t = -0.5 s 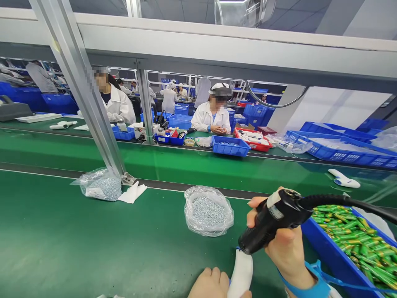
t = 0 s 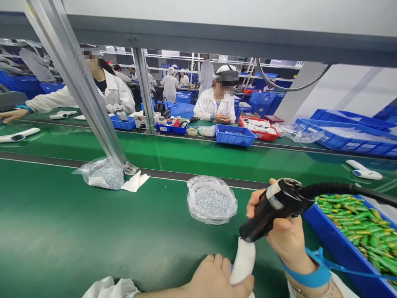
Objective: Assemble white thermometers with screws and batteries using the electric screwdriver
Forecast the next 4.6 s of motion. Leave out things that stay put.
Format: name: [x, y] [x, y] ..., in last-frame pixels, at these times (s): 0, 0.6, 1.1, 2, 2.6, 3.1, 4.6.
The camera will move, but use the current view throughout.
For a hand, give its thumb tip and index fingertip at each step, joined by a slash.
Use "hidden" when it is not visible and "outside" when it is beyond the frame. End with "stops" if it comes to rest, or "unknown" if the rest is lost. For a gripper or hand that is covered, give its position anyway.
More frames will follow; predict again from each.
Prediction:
black electric screwdriver: [273, 210] [273, 213] [292, 264] [306, 255] [306, 255] [306, 255] hidden
white and blue thermometer: [243, 264] [245, 270] [237, 264] [236, 228] [234, 242] [244, 291] [217, 251]
pair of green batteries: hidden hidden hidden hidden [313, 191] [255, 270] [219, 219]
left hand: [243, 291]/[252, 278] outside/[251, 276] outside/[240, 267] [231, 222]/[236, 211] [241, 209]/[227, 215] [223, 220]/[237, 269] [203, 190]/[222, 218]
right hand: [286, 222]/[268, 189] [277, 218]/[259, 190] [297, 254]/[265, 243] [312, 201]/[312, 196] [310, 187]/[310, 188] [271, 260]/[261, 265] [239, 202]/[220, 182]

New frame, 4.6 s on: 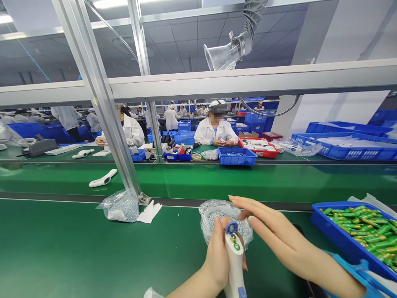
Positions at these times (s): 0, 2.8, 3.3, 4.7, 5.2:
black electric screwdriver: hidden [331, 208] [297, 207] [298, 208] [307, 219]
white and blue thermometer: [235, 265] [313, 180] stops
white and blue thermometer: [104, 179] [104, 179] [104, 179] [104, 179] [186, 176]
left hand: [216, 213]/[238, 242] [224, 222]/[231, 220] [235, 232]/[230, 212] [235, 235]/[217, 206] [189, 182]/[186, 177]
right hand: [249, 221]/[230, 204] [341, 200]/[352, 173] [304, 204]/[300, 179] [312, 210]/[301, 180] unknown

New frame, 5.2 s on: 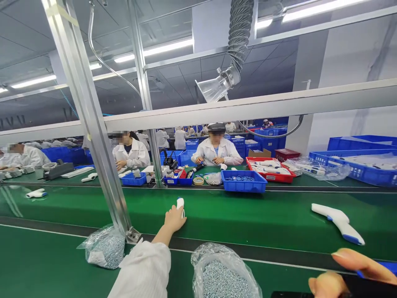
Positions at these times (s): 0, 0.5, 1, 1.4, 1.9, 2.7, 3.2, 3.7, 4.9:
white and blue thermometer: [181, 206] outside outside outside outside outside outside outside outside
left hand: [186, 212]/[183, 206] outside outside outside outside outside outside outside [221, 277]/[240, 291]

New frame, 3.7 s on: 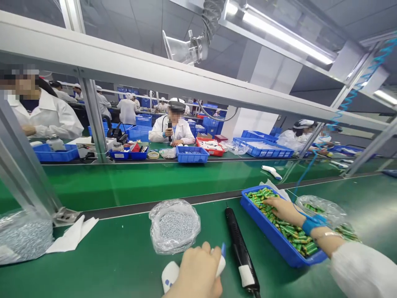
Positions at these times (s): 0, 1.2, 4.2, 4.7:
white and blue thermometer: [211, 268] [186, 252] hidden [206, 249]
left hand: [211, 279]/[215, 255] [184, 210]/[192, 218] unknown

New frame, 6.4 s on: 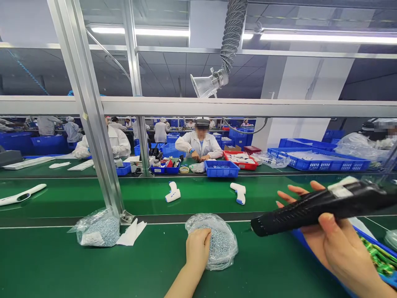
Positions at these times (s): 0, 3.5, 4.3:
white and blue thermometer: [174, 193] [267, 290] outside
left hand: [207, 232]/[213, 231] outside outside

